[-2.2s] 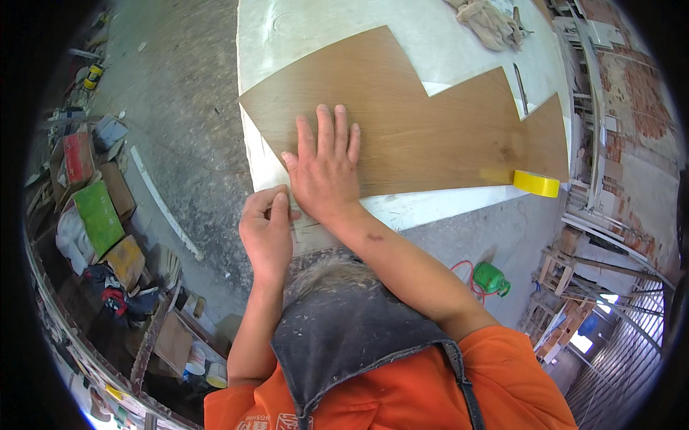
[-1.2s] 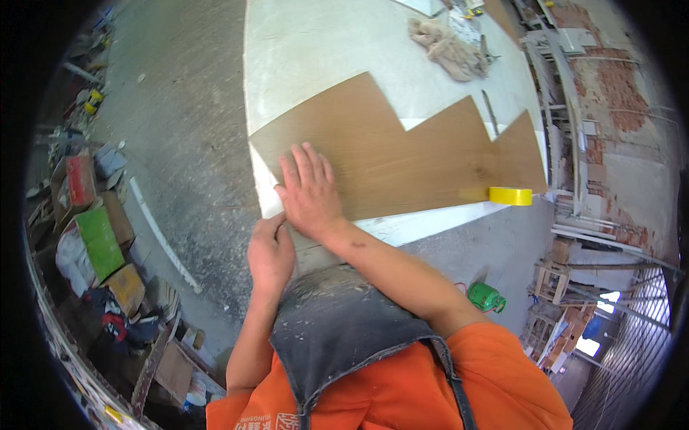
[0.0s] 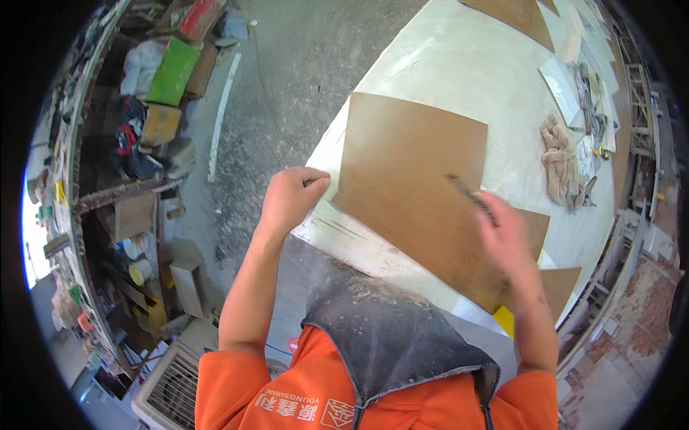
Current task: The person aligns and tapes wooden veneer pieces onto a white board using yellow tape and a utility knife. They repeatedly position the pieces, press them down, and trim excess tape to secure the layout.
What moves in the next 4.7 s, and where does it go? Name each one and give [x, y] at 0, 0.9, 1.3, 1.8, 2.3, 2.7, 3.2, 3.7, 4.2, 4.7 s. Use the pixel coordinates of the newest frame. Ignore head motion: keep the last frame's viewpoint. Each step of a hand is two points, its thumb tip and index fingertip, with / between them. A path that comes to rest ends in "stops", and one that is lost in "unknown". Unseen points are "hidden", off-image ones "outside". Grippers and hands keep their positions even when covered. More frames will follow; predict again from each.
metal utility knife: [474, 199] [339, 189] [351, 182] [445, 224] [491, 364] [478, 398] [488, 395] [534, 381] [563, 277] [570, 287]
left hand: [324, 184]/[323, 181] [332, 184]/[333, 178] [332, 183]/[332, 178] [332, 124]/[335, 125] [438, 318]/[444, 317] [462, 385]/[466, 381] [490, 372]/[502, 364] [455, 227]/[450, 205] [480, 242]/[471, 219] [482, 247]/[472, 225]
right hand: [481, 215]/[480, 193] [398, 198]/[372, 183] [412, 188]/[380, 176] [444, 247]/[451, 225] [453, 337]/[465, 322] [456, 380]/[463, 374] [472, 383]/[473, 383] [525, 380]/[526, 382] [559, 276]/[567, 265] [516, 329]/[515, 321]

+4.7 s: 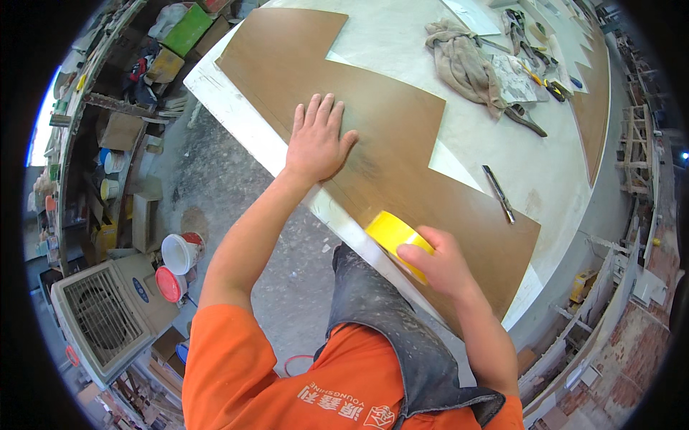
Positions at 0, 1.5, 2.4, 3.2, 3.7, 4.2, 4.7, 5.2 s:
yellow tape roll: [399, 245] [490, 352] [486, 351] [485, 350] [485, 349] [490, 351] [487, 350] [484, 347]
left hand: [354, 132]/[337, 103] [463, 349]/[455, 341] [465, 343]/[462, 344] stops
right hand: [398, 252]/[407, 251] [486, 356]/[490, 352] [482, 355]/[488, 352] [481, 354]/[487, 350] [481, 354]/[487, 350] [485, 357]/[490, 351] [482, 355]/[488, 349] [479, 351]/[485, 348]

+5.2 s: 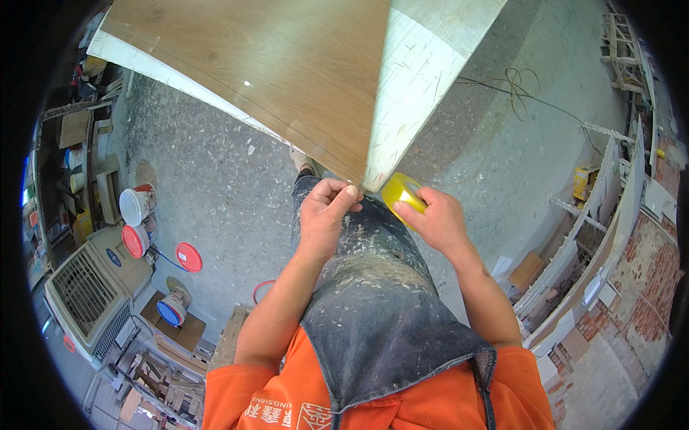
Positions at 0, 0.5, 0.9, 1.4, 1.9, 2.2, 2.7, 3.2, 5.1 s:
yellow tape roll: [405, 198] [401, 196] [398, 195] [398, 196] [400, 197] [399, 198] [393, 196] [399, 202] [391, 189]
left hand: [351, 187]/[353, 191] [337, 176]/[349, 188] [342, 167]/[347, 182] [356, 172]/[352, 183] [352, 177]/[347, 191] [347, 173]/[346, 188] [318, 107]/[280, 71] [278, 52]/[242, 24] [379, 193]/[356, 176]
right hand: [396, 206]/[417, 206] [391, 201]/[413, 204] [389, 203]/[409, 201] [390, 203]/[410, 203] [391, 205]/[411, 207] [389, 205]/[409, 207] [385, 202]/[403, 204] [392, 207]/[409, 206] [388, 187]/[393, 182]

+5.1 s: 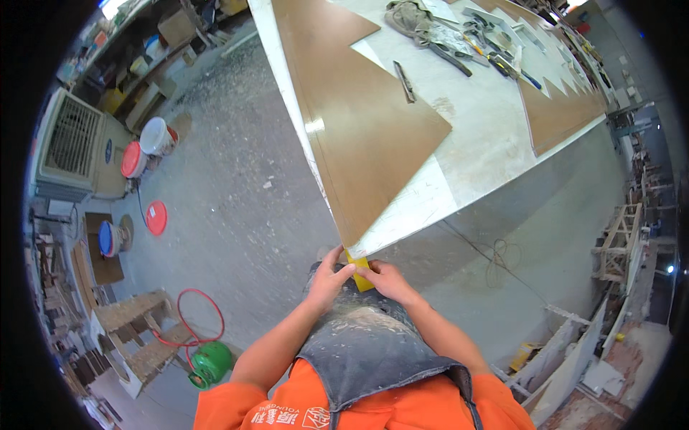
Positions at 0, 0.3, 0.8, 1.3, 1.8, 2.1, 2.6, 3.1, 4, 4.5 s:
yellow tape roll: [361, 272] [362, 273] [372, 287] [375, 286] [378, 284] [381, 288] [410, 259] [451, 221] [472, 135] [478, 134]
metal utility knife: [405, 82] [405, 82] [410, 69] [376, 229] [367, 234] [407, 215] [434, 230] [480, 226] [507, 140] [416, 105]
three-step wooden veneer piece: [347, 95] [347, 95] [347, 95] [347, 95] [347, 95] [347, 95] [347, 95] [347, 95] [332, 80] [328, 87]
left hand: [353, 267]/[343, 249] [365, 267]/[362, 258] [361, 267]/[367, 271] [363, 264]/[370, 267] [365, 261]/[372, 264] [370, 271]/[375, 272] [416, 260]/[409, 245] [435, 220]/[430, 217] [355, 239]/[322, 234] [324, 229]/[314, 225]
right hand: [360, 269]/[363, 271] [410, 210]/[411, 208] [400, 75]/[404, 72] [392, 228]/[379, 223] [388, 233]/[374, 226] [423, 215]/[414, 209] [433, 268]/[433, 253] [464, 247]/[459, 231] [493, 138]/[496, 141] [418, 118]/[423, 108]

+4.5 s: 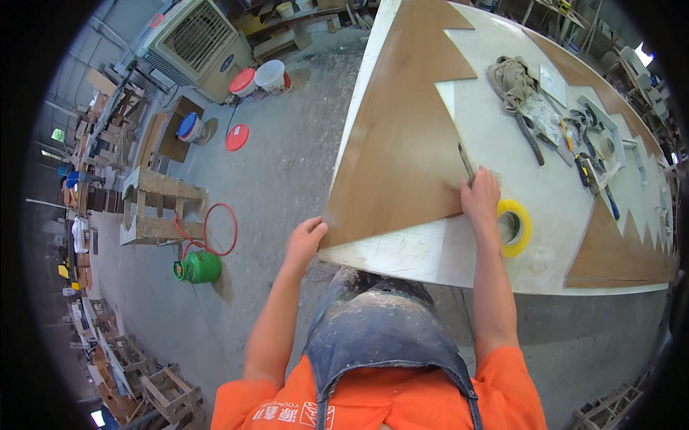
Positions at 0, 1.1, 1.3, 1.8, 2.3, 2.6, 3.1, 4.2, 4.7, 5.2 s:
metal utility knife: [467, 167] [340, 293] [333, 282] [315, 260] [332, 270] [329, 266] [324, 269] [321, 277] [359, 295] [363, 308]
three-step wooden veneer piece: [404, 113] [394, 152] [395, 163] [379, 176] [375, 178] [374, 178] [376, 177] [379, 178] [359, 93] [359, 93]
left hand: [324, 226]/[323, 219] [323, 222]/[329, 227] [323, 217]/[328, 220] [304, 218]/[311, 221] [305, 240]/[311, 232] [301, 245]/[310, 233] [303, 228]/[311, 226] [305, 214]/[311, 221] [296, 265]/[298, 265] [289, 305]/[297, 302]
right hand: [465, 181]/[475, 174] [333, 308]/[333, 296] [330, 293]/[329, 283] [310, 269]/[313, 265] [325, 276]/[327, 271] [324, 274]/[326, 264] [319, 276]/[321, 270] [331, 280]/[336, 277] [357, 305]/[364, 308] [351, 313]/[358, 314]

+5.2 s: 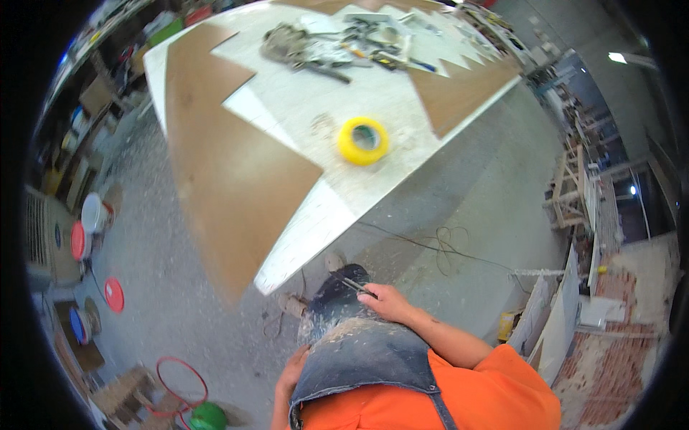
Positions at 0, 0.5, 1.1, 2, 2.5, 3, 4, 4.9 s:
metal utility knife: [361, 288] [395, 246] [469, 169] [458, 91] stops
long sawtooth wooden veneer piece: [468, 88] [468, 88] [468, 88] [477, 83] [455, 99] [454, 100] [459, 101] [472, 95]
left hand: [309, 355]/[308, 348] [326, 292]/[321, 289] [438, 175]/[432, 163] [455, 139]/[441, 118] [456, 137]/[443, 119] [455, 140]/[442, 123] [417, 174]/[405, 172] [409, 187]/[393, 184]
right hand: [361, 298]/[363, 295] [398, 259]/[394, 260] [470, 178]/[464, 177] [472, 75]/[471, 69] [458, 69]/[458, 64] [457, 71]/[457, 65] [492, 99]/[492, 102] [494, 103]/[494, 104]

